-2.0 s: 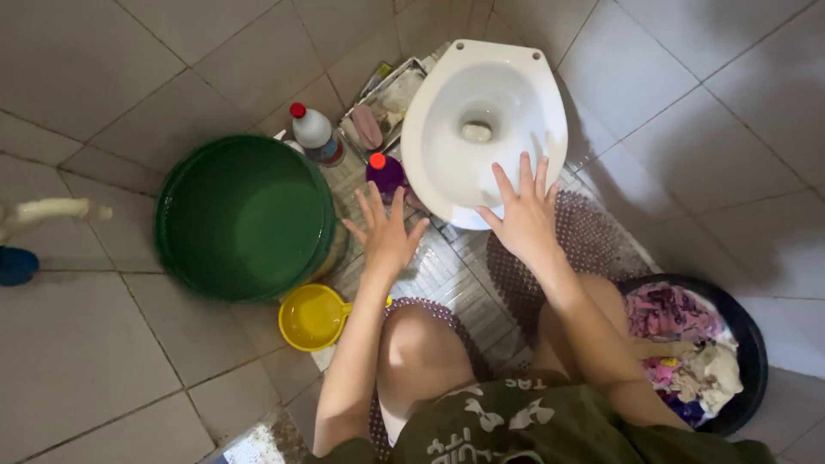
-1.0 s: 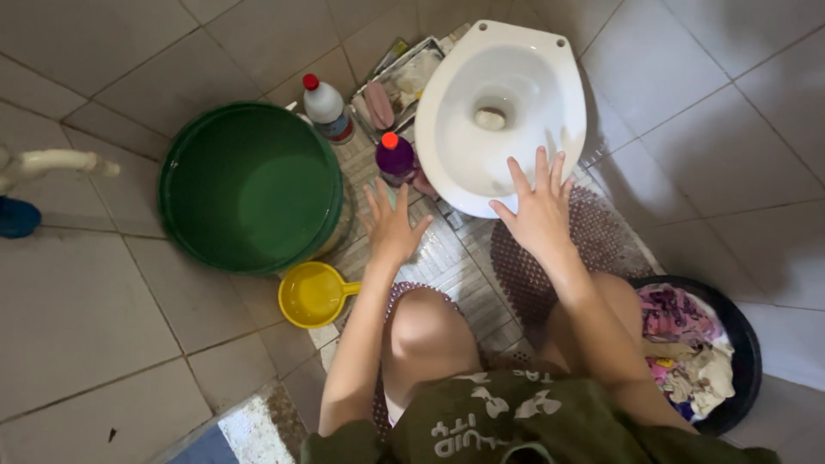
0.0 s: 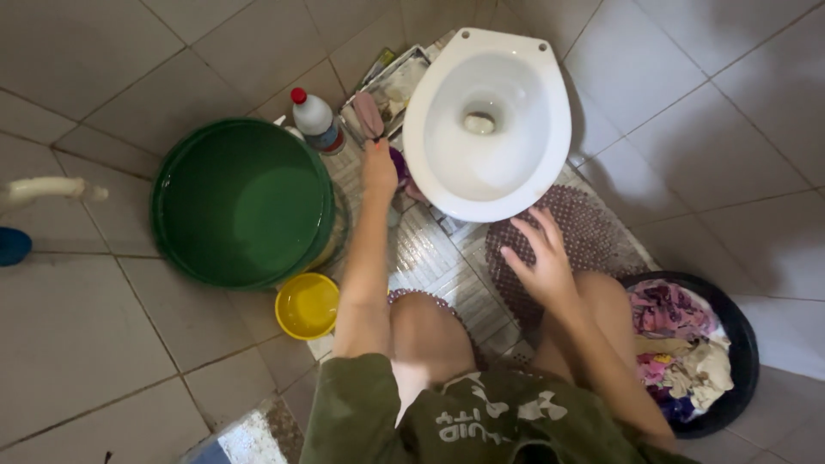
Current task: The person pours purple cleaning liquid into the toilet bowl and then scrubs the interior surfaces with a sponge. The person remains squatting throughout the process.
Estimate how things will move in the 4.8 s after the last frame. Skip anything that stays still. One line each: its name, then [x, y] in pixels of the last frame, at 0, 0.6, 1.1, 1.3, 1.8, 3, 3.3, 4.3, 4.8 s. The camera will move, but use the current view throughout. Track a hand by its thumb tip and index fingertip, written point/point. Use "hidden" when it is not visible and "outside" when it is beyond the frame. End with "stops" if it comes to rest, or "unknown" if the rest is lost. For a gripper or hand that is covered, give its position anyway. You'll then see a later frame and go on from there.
purple cleaner bottle: [396, 165] [403, 214] [488, 216] [507, 201] [540, 194] [599, 84] [635, 117] [530, 128] [592, 72]
orange bottle cap: [385, 161] [395, 183] [435, 181] [460, 167] [436, 153] [351, 195] stops
left hand: [388, 154]/[383, 140] [405, 190]/[387, 176] [451, 171]/[432, 176] [466, 143]/[469, 126] [451, 148]/[439, 150] [364, 192]/[352, 173] stops
right hand: [505, 252]/[515, 223] [458, 259]/[471, 191] [491, 258]/[505, 179] [511, 244]/[530, 165] [543, 233]/[550, 161] [558, 85]/[565, 54] [585, 133]/[590, 98] [507, 138]/[488, 112] [557, 79]/[561, 40]

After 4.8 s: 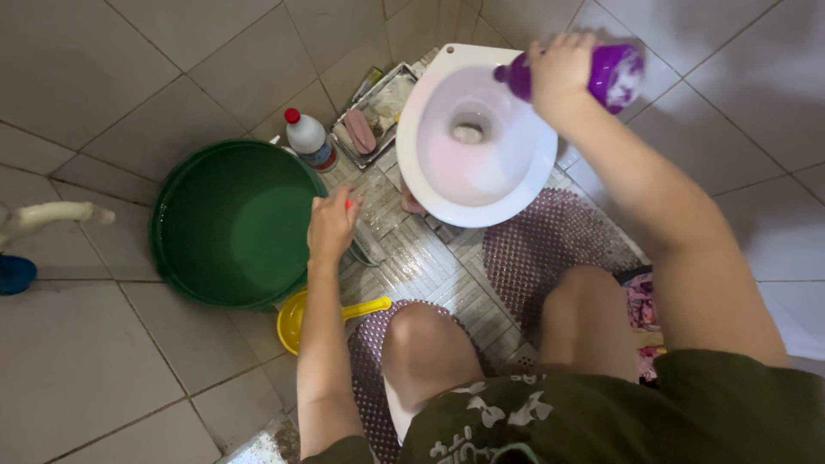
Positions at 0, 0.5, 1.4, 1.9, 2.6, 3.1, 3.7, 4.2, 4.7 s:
purple cleaner bottle: [577, 75] [601, 144] [625, 149] [583, 178] [465, 229] [438, 240] [445, 233] [428, 243] [425, 243]
orange bottle cap: [348, 204] [349, 207] [350, 211] [350, 208] [421, 189] [407, 195] [399, 202] [396, 215] [388, 220]
left hand: [361, 199]/[354, 189] [362, 199]/[352, 195] [371, 205]/[346, 204] [368, 204]/[347, 201] [438, 200]/[422, 185] [426, 199]/[412, 185] [417, 216]/[407, 200] [413, 220]/[415, 202] [408, 225]/[387, 226]
right hand: [544, 83]/[545, 46] [571, 158]/[556, 135] [589, 160]/[580, 139] [567, 194]/[540, 158] [464, 266]/[485, 203] [440, 273]/[457, 214] [445, 267]/[464, 208] [428, 274]/[442, 217] [431, 273]/[442, 220]

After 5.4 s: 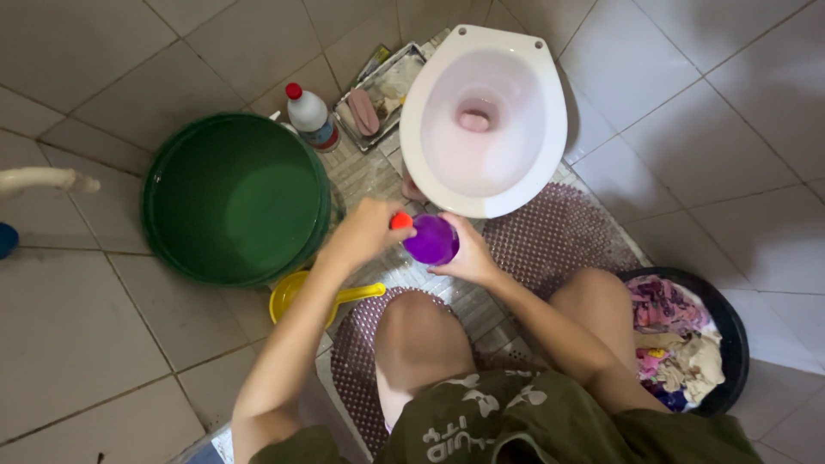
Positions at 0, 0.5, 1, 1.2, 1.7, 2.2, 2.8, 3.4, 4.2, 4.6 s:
purple cleaner bottle: [431, 240] [420, 238] [368, 169] [363, 159] stops
orange bottle cap: [401, 222] [407, 226] [364, 166] [350, 145] [345, 140] stops
pale blue-green scrubbing sponge: [371, 223] [371, 223] [371, 223] [371, 223] [371, 223] [371, 223] [422, 230] [471, 169] [492, 143] [460, 157]
left hand: [410, 235]/[398, 224] [421, 230]/[407, 212] [371, 167]/[357, 151] [367, 154]/[337, 138] [369, 252]/[364, 240] [375, 246]/[375, 235] [422, 229]/[423, 231] [366, 278]/[367, 275] [327, 193]/[305, 185] [324, 191]/[307, 177]
right hand: [430, 270]/[445, 212] [419, 273]/[427, 206] [460, 274]/[467, 230] [465, 268]/[474, 231] [468, 272]/[471, 240] [471, 276]/[472, 248] [428, 260]/[435, 237] [491, 166]/[504, 149] [490, 181]/[505, 163] [482, 177]/[490, 155]

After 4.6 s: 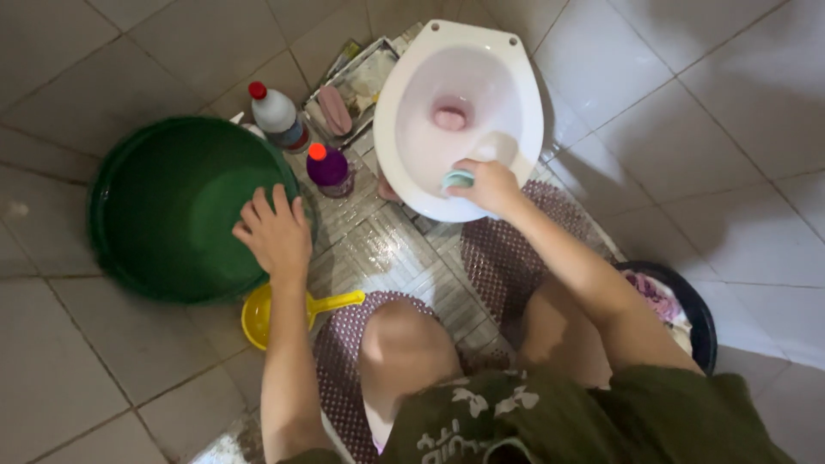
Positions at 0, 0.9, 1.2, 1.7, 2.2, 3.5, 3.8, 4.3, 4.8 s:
pale blue-green scrubbing sponge: [458, 182] [490, 137] [418, 145] [375, 101] [402, 6] outside outside outside outside
left hand: [297, 200]/[278, 186] [290, 175]/[270, 169] [294, 166]/[270, 157] [300, 169]/[281, 167] [294, 129]/[273, 138] [293, 138]/[279, 143] [293, 134]/[280, 139] stops
right hand: [462, 180]/[470, 157] [492, 159]/[494, 125] [431, 187]/[415, 159] [389, 135]/[370, 107] [411, 66]/[414, 39] [446, 6]/outside [438, 3]/outside [440, 13]/outside [449, 13]/outside

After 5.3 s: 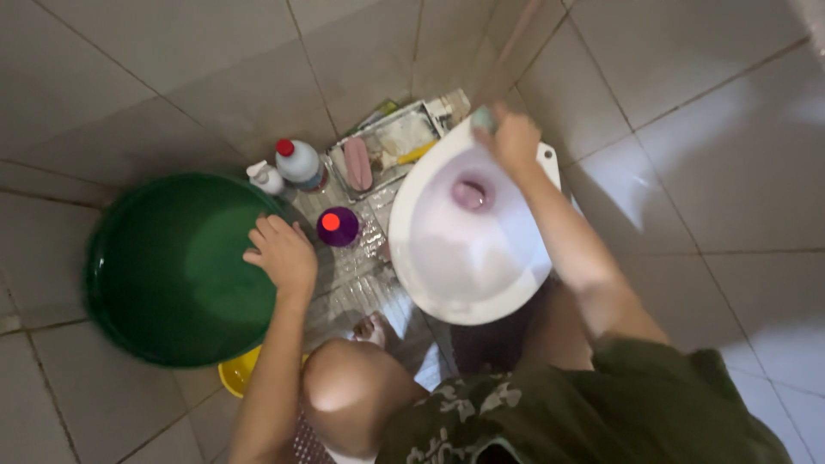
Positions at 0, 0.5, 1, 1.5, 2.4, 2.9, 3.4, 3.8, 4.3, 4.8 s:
pale blue-green scrubbing sponge: [483, 120] [543, 137] [559, 157] [556, 137] [564, 164] [556, 212] [533, 240] [521, 227] [517, 236] [540, 238]
left hand: [298, 224]/[280, 221] [298, 220]/[279, 214] [299, 217]/[281, 213] [298, 215]/[279, 213] [299, 216]/[280, 215] [299, 217]/[280, 216] [300, 217]/[280, 215] [299, 217]/[281, 216] [301, 220]/[283, 218] [311, 234]/[289, 203]
right hand: [476, 128]/[496, 109] [533, 138]/[555, 120] [548, 157]/[569, 141] [546, 157]/[570, 146] [549, 160]/[571, 144] [542, 209]/[562, 188] [533, 245]/[541, 222] [522, 240]/[526, 216] [516, 239]/[519, 212] [519, 253]/[530, 228]

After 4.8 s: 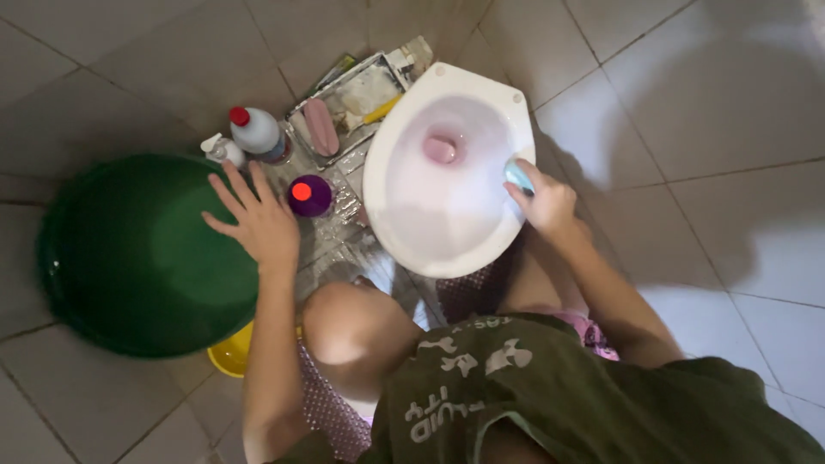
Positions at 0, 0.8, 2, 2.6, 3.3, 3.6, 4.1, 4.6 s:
pale blue-green scrubbing sponge: [518, 177] [492, 187] [419, 190] [439, 142] [434, 141] [439, 133] [450, 108] [492, 104]
left hand: [283, 197]/[253, 165] [279, 201]/[261, 170] [284, 202]/[270, 163] [288, 200]/[276, 163] [290, 197]/[275, 159] [291, 195]/[277, 159] [289, 195]/[275, 159] [287, 195]/[270, 155]
right hand: [498, 194]/[508, 167] [485, 209]/[489, 186] [410, 171]/[430, 180] [435, 126]/[450, 132] [433, 120]/[443, 120] [438, 114]/[445, 119] [450, 107]/[451, 114] [471, 104]/[472, 108]

